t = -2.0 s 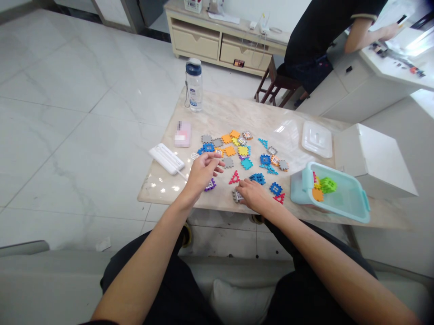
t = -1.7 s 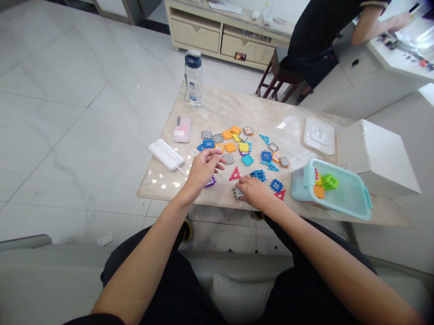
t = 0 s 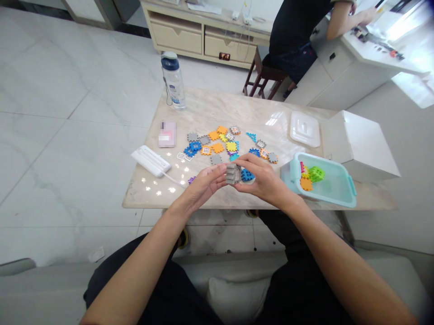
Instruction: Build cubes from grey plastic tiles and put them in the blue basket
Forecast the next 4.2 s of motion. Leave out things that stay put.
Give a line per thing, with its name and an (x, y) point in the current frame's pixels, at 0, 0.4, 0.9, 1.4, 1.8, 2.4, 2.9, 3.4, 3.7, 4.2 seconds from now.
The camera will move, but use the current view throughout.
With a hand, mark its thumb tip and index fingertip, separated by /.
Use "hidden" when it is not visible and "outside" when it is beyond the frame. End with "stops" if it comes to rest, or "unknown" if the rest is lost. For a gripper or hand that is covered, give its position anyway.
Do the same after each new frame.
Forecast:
grey plastic tile cube: (233, 173) (231, 176) (227, 173) (225, 174) (226, 175) (226, 176) (227, 176) (227, 174) stops
right hand: (235, 181)/(228, 165) (233, 182)/(226, 165) (228, 183)/(223, 160) (224, 185)/(221, 164) (224, 184)/(220, 165) (223, 185)/(218, 167) (223, 185)/(217, 166) (220, 187)/(217, 163) (219, 187)/(216, 164) (217, 185)/(216, 164)

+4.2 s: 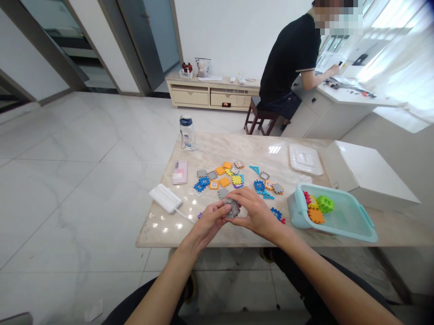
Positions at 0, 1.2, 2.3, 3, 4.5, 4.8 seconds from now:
left hand: (232, 206)/(236, 204) (231, 209)/(235, 204) (238, 207)/(233, 201) (235, 205)/(232, 205) (235, 209)/(229, 210) (215, 188)/(215, 189)
right hand: (226, 219)/(224, 199) (226, 221)/(221, 199) (233, 211)/(225, 199) (235, 212)/(229, 196) (234, 215)/(230, 202) (236, 224)/(234, 211)

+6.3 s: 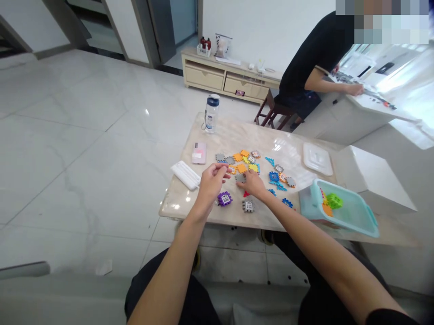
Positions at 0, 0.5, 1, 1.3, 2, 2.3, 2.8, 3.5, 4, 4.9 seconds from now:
grey plastic tile cube: (248, 207) (248, 207) (248, 207) (248, 207) (248, 207) (249, 207) (249, 208) (249, 208) (250, 208) (265, 188)
grey square plastic tile: (240, 179) (257, 182) (268, 186) (265, 191) (250, 202) (250, 204) (250, 204) (250, 205) (250, 205) hidden
left hand: (227, 168)/(229, 167) (250, 184)/(248, 184) (269, 189)/(263, 193) (266, 191)/(259, 194) (249, 178)/(252, 182) (248, 178)/(251, 181) (246, 178)/(250, 179) (248, 179)/(253, 180) (247, 179)/(251, 179) (270, 184)/(271, 190)
right hand: (238, 183)/(243, 178) (255, 190)/(259, 179) (266, 195)/(263, 181) (261, 200)/(259, 188) (250, 210)/(250, 201) (250, 210)/(250, 201) (249, 211)/(249, 202) (250, 211)/(251, 204) (252, 211)/(252, 204) (264, 196)/(262, 181)

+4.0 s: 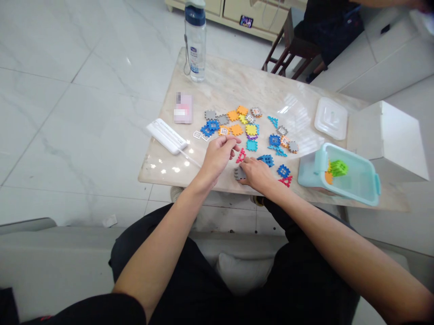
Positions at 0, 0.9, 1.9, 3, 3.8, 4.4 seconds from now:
grey plastic tile cube: (240, 175) (257, 155) (251, 157) (252, 160) (249, 162) (247, 164)
left hand: (236, 143)/(241, 144) (263, 150)/(264, 158) (261, 161)/(257, 154) (261, 162)/(261, 159) (263, 166)/(260, 162) (260, 166)/(256, 165)
right hand: (241, 179)/(243, 171) (254, 164)/(254, 146) (245, 171)/(247, 143) (246, 172)/(244, 148) (243, 179)/(241, 148) (241, 178)/(238, 152)

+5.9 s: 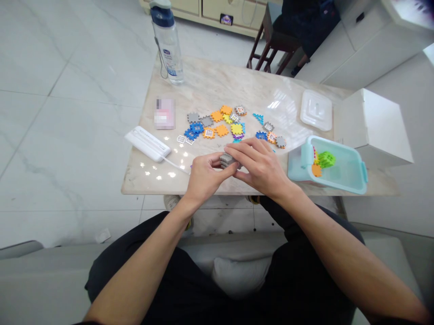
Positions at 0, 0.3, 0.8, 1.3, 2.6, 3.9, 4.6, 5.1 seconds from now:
grey plastic tile cube: (228, 161) (231, 161) (237, 166) (236, 168) (229, 155) (229, 162) (229, 163) (235, 176)
left hand: (241, 164)/(233, 170) (243, 169)/(238, 165) (238, 169)/(244, 158) (241, 174)/(242, 157) (237, 158)/(233, 157) (236, 162)/(226, 173) (238, 164)/(230, 174) (200, 130)/(206, 143)
right hand: (232, 167)/(222, 152) (232, 167)/(226, 151) (230, 173)/(225, 152) (230, 178)/(223, 155) (231, 169)/(230, 139) (232, 169)/(227, 154) (232, 169)/(225, 154) (237, 183)/(237, 173)

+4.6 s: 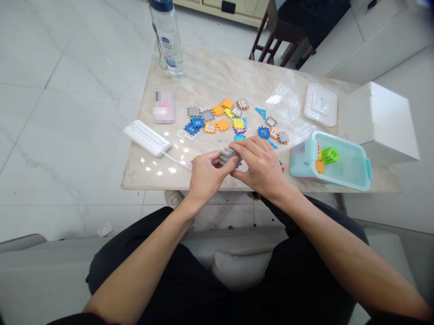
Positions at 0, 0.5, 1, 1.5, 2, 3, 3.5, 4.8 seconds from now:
grey plastic tile cube: (231, 158) (237, 172) stops
left hand: (241, 159)/(231, 170) (201, 123)/(207, 137) (202, 128)/(205, 136) (211, 126)/(212, 127) (173, 237)/(173, 222) (245, 304)/(217, 290) (286, 265)/(266, 235) (234, 256)/(224, 263)
right hand: (234, 165)/(227, 148) (238, 178)/(238, 169) (237, 179)/(239, 169) (235, 179)/(238, 162) (271, 159)/(274, 130) (309, 177)/(301, 164) (291, 188)/(290, 174) (337, 252)/(335, 249)

